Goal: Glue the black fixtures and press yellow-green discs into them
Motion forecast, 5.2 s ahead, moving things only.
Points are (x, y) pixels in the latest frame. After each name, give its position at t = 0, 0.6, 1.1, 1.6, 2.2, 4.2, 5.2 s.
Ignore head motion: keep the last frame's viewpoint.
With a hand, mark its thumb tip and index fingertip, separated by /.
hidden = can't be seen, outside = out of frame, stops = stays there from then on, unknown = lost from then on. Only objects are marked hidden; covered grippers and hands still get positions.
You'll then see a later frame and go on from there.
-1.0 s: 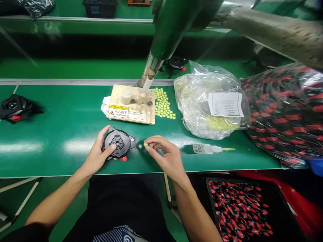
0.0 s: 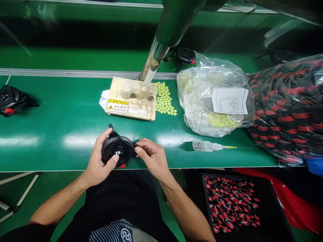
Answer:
black round fixture with red knob: (119, 149) (111, 90) (127, 82) (129, 82) (128, 81) (106, 55) (106, 55)
black round fixture with red knob: (11, 100) (11, 100) (11, 100) (11, 100) (11, 100) (56, 119) (126, 156)
white glue bottle with needle tip: (207, 146) (207, 146) (207, 146) (207, 146) hidden (197, 143) (185, 144)
metal press lever with black knob: (316, 29) (316, 29) (316, 29) (288, 49) (226, 82) (238, 37) hidden
left hand: (117, 152)/(110, 129) (112, 89)/(105, 72) (130, 81)/(127, 69) (130, 85)/(127, 70) (130, 84)/(127, 69) (52, 116)/(54, 117) (125, 154)/(124, 150)
right hand: (135, 147)/(134, 150) (139, 144)/(136, 150) (148, 137)/(144, 143) unknown

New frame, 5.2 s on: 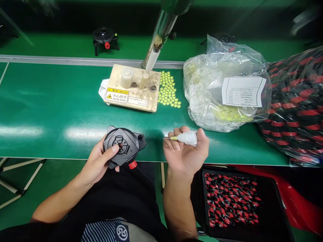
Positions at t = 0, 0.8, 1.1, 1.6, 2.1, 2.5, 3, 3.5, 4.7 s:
black round fixture with red knob: (123, 146) (116, 144) (114, 143) (114, 143) (114, 144) (114, 144) (114, 143) (114, 143) (117, 130)
white glue bottle with needle tip: (187, 138) (187, 158) (187, 160) (187, 159) (183, 161) (183, 161) (185, 165) (181, 168) (174, 139)
left hand: (121, 144)/(121, 141) (119, 144)/(119, 141) (119, 143)/(118, 141) (118, 145)/(119, 139) (120, 148)/(117, 136) (120, 147)/(116, 136) (119, 147)/(117, 137) (120, 148)/(117, 137) (118, 136)/(117, 130)
right hand: (203, 128)/(184, 134) (171, 143)/(167, 143) (168, 143)/(166, 143) (169, 144)/(164, 144) (166, 145)/(162, 146) (163, 144)/(161, 146) (164, 146)/(162, 147) (153, 147)/(156, 151) (176, 142)/(175, 131)

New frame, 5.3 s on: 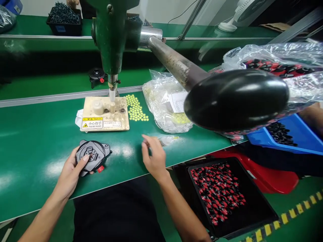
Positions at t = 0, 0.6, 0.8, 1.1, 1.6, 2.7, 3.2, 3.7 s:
black round fixture with red knob: (92, 156) (94, 156) (94, 158) (93, 163) (95, 168) (90, 99) (93, 102) (96, 102)
metal press lever with black knob: (197, 79) (197, 79) (197, 79) (197, 79) (197, 79) (197, 79) (197, 95) hidden
left hand: (91, 154)/(88, 145) (90, 156)/(89, 146) (91, 157)/(88, 146) (91, 163)/(88, 148) (92, 175)/(88, 156) (93, 101)/(93, 91) (99, 103)/(100, 96) (102, 108)/(99, 96)
right hand: (146, 142)/(145, 133) (135, 141)/(133, 142) (120, 150)/(120, 151) (106, 157)/(108, 159) (108, 167)/(112, 165) (140, 148)/(134, 151) (224, 119)/(215, 92) unknown

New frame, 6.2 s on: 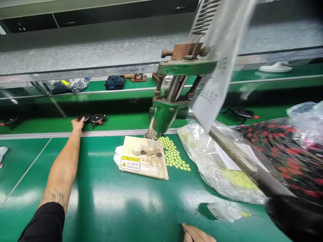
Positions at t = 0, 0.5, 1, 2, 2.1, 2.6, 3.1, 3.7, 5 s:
black round fixture with red knob: (83, 119) (73, 137) (73, 153) (138, 240) (139, 241) outside stops
white glue bottle with needle tip: (225, 211) (225, 211) (229, 224) (205, 223) (211, 228) (206, 237) outside outside outside
left hand: (84, 117)/(80, 117) (73, 139)/(66, 140) (63, 152)/(62, 153) (137, 241)/(135, 230) outside/(137, 234) outside/(138, 237) outside/(140, 238) outside/(140, 237) outside/(139, 228)

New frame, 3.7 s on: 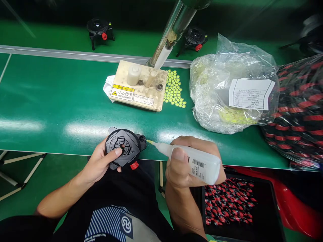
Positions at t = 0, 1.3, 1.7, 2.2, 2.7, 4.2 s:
white glue bottle with needle tip: (192, 161) (181, 167) (181, 170) (177, 167) (182, 169) (188, 159)
left hand: (124, 148)/(124, 143) (124, 151)/(124, 139) (126, 151)/(123, 136) (125, 153)/(122, 138) (125, 152)/(122, 137) (120, 150)/(119, 136)
right hand: (174, 146)/(174, 145) (165, 152)/(168, 150) (163, 153)/(164, 153) (160, 151)/(162, 147) (163, 153)/(169, 151) (177, 147)/(175, 139)

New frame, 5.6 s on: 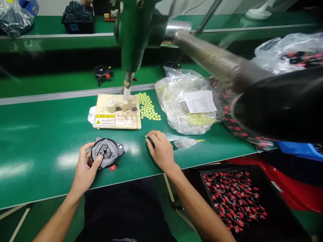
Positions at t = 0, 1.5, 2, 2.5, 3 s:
black round fixture with red knob: (106, 153) (106, 157) (111, 100) stops
metal press lever with black knob: (245, 75) (245, 75) (245, 75) (205, 80) (174, 98)
left hand: (102, 154)/(96, 144) (102, 155)/(101, 141) (113, 96)/(113, 89) (116, 107)/(112, 90) (116, 107)/(113, 90)
right hand: (148, 137)/(146, 136) (123, 160)/(120, 151) (132, 152)/(128, 153) unknown

